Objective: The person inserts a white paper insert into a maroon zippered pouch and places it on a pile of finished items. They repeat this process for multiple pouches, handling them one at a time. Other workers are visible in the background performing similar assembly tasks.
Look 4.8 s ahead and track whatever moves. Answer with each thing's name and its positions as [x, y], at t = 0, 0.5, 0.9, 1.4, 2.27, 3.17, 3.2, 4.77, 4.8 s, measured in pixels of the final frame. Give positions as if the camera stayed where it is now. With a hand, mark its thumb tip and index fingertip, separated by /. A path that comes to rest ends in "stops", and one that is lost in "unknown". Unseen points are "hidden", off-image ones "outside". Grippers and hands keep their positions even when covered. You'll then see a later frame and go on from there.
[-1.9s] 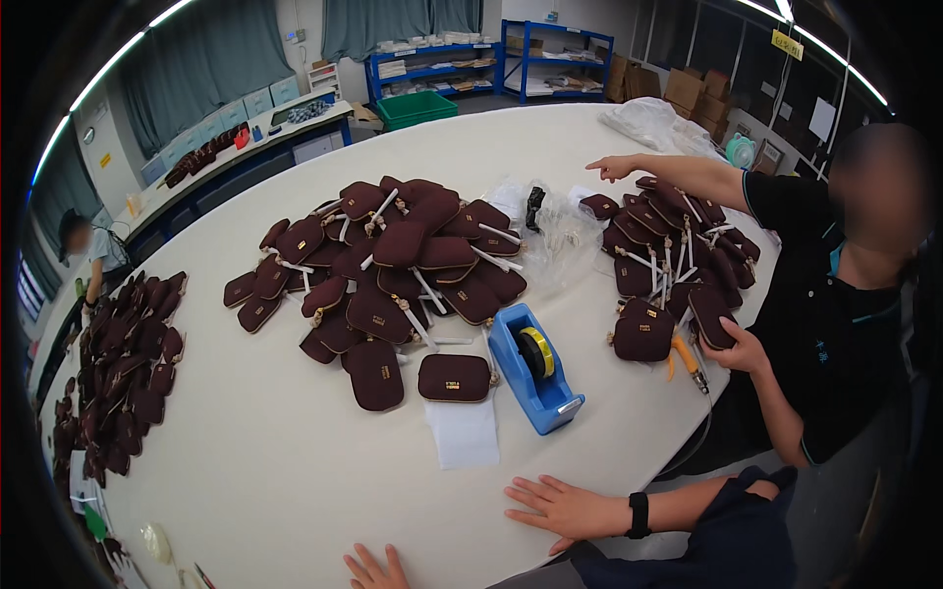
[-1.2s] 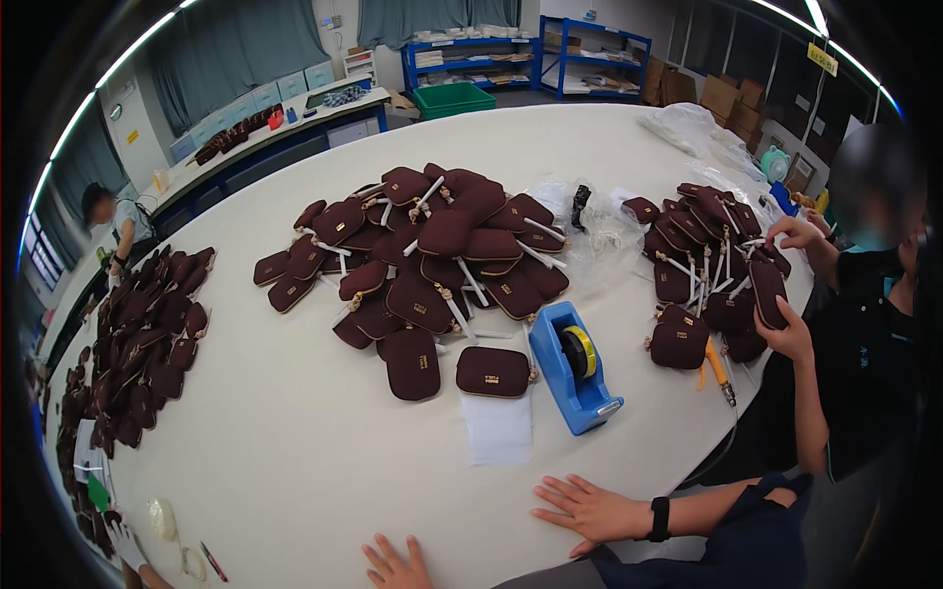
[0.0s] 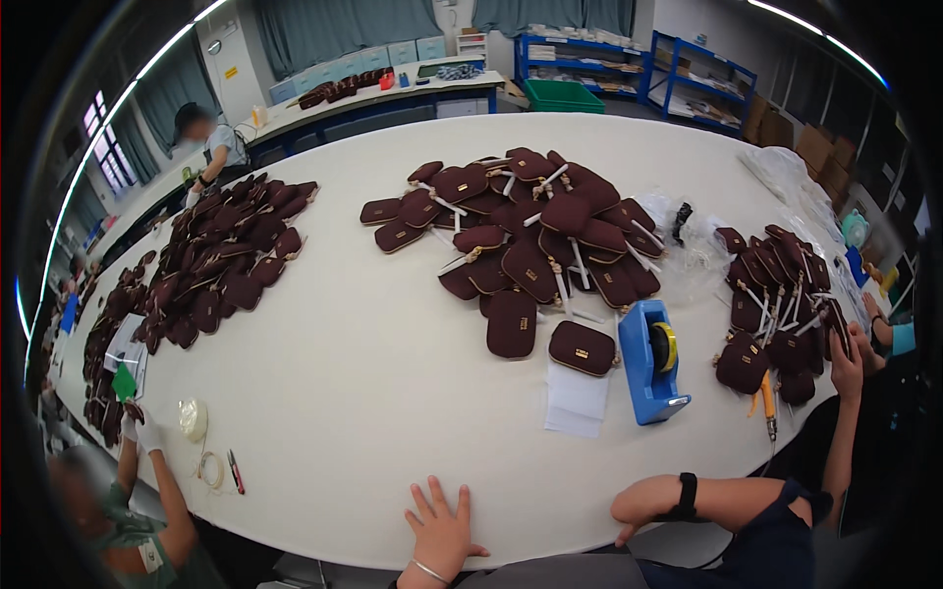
orange air blow gun: [766, 398] [766, 398] [766, 398] [766, 398] [766, 398] [766, 398] [766, 398] [760, 455] [759, 467]
right hand: [616, 545]/[637, 519] [592, 527]/[639, 530] [590, 527]/[636, 533] [592, 525]/[637, 531] [589, 523]/[633, 531] [587, 523]/[631, 531] [587, 523]/[631, 531] [737, 466]/[750, 459] [734, 476]/[742, 471]

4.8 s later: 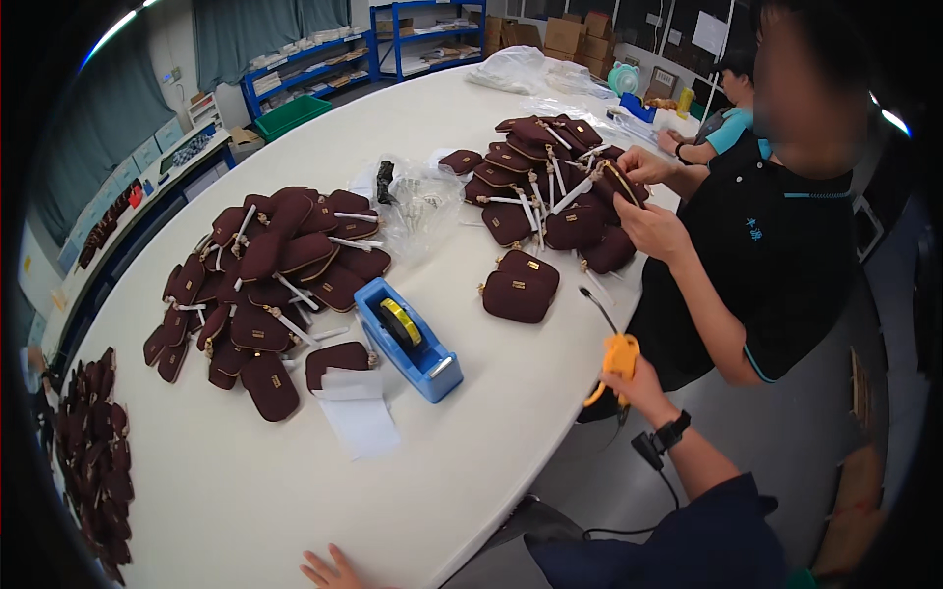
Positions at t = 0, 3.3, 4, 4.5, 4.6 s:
left hand: outside/[326, 545] [404, 568]/[387, 525] [423, 572]/[376, 523] [380, 571]/[340, 535] [373, 575]/[328, 540]
right hand: [603, 377]/[612, 365] [629, 222]/[625, 208] [515, 481]/[518, 475] [483, 485]/[498, 474] [481, 482]/[498, 471]

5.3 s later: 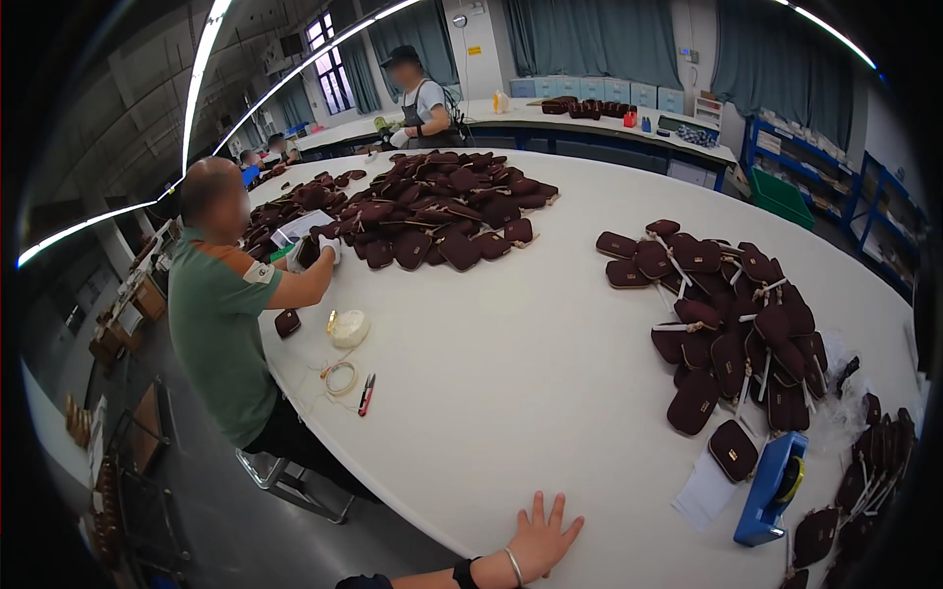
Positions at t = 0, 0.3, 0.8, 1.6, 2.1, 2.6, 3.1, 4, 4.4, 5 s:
maroon pouch with paper-wrapped pull: hidden hidden hidden [493, 374] [493, 374] [493, 374] [493, 374] [599, 333] [625, 353] [625, 353]
maroon pouch with paper-wrapped pull: hidden hidden hidden [457, 419] [457, 419] [463, 414] [479, 416] [466, 409] [512, 330] [612, 336]
left hand: [542, 569]/[583, 517] [542, 568]/[584, 517] [640, 429]/[630, 396] outside/[581, 566] [517, 511]/[515, 483] [467, 441]/[445, 404] [484, 451]/[461, 406] [470, 426]/[454, 399] [521, 334]/[500, 331] [623, 352]/[587, 326]
right hand: outside outside outside outside outside [672, 559]/[679, 558] [555, 416]/[560, 399] [600, 360]/[614, 334] [641, 438]/[651, 402] [664, 507]/[670, 478]

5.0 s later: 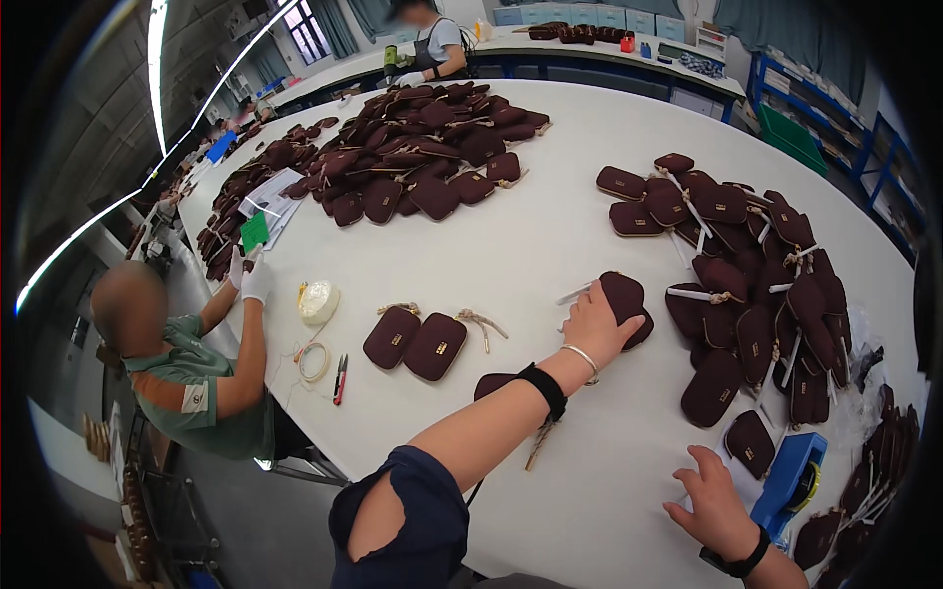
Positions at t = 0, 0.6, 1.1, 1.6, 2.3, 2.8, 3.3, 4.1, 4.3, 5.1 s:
maroon pouch with gold tassel: [498, 390] [498, 390] [498, 390] [498, 390] [532, 407] [543, 506] [535, 501] [541, 502] [541, 502] hidden
maroon pouch with gold tassel: [435, 346] [441, 342] [463, 368] [470, 378] stops
maroon pouch with gold tassel: [390, 336] [398, 327] [419, 343] [427, 357] stops
thin white paper sheet: [723, 478] [723, 478] [723, 478] [723, 478] [723, 478] [723, 478] [723, 478] [716, 518] [665, 556] [687, 519]
left hand: [633, 319]/[589, 284] [442, 340]/[408, 318] [463, 375]/[443, 340] [200, 535]/[136, 474] [508, 440]/[532, 378] [516, 534]/[538, 484] [567, 535]/[574, 526] [665, 530]/[690, 491] [659, 544]/[664, 522] [592, 515]/[593, 514]
right hand: [671, 511]/[681, 479] [650, 509]/[657, 480] [638, 491]/[644, 460] [661, 501]/[670, 471] [658, 533]/[668, 506] [643, 531]/[644, 521] [723, 487]/[741, 482] [710, 529]/[712, 533] [696, 531]/[681, 538] [697, 529]/[690, 526]

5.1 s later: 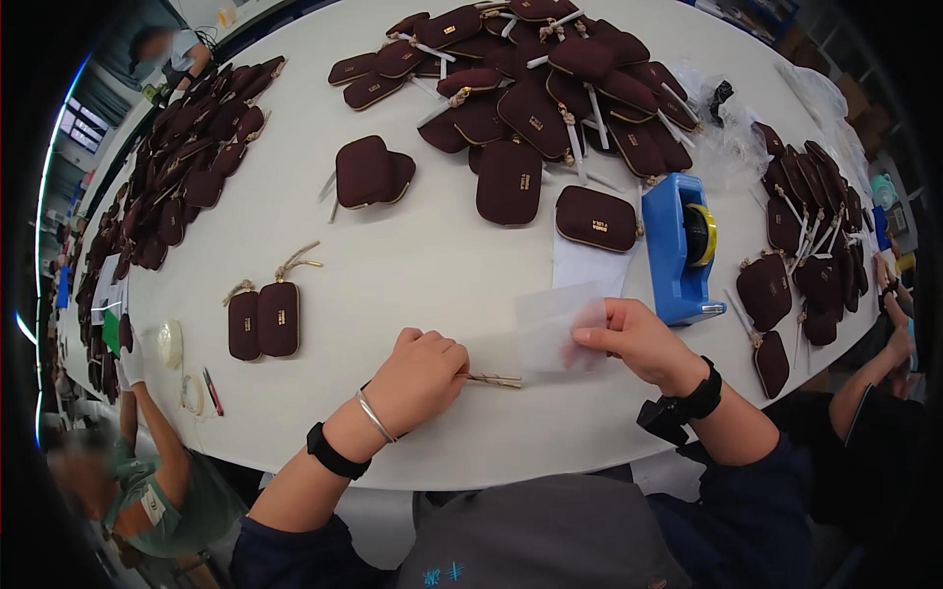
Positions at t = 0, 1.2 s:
thin white paper sheet: [560, 330] [493, 337]
left hand: [456, 377]/[457, 376] [470, 385]/[462, 333]
right hand: [579, 335]/[571, 335] [508, 355]/[504, 352]

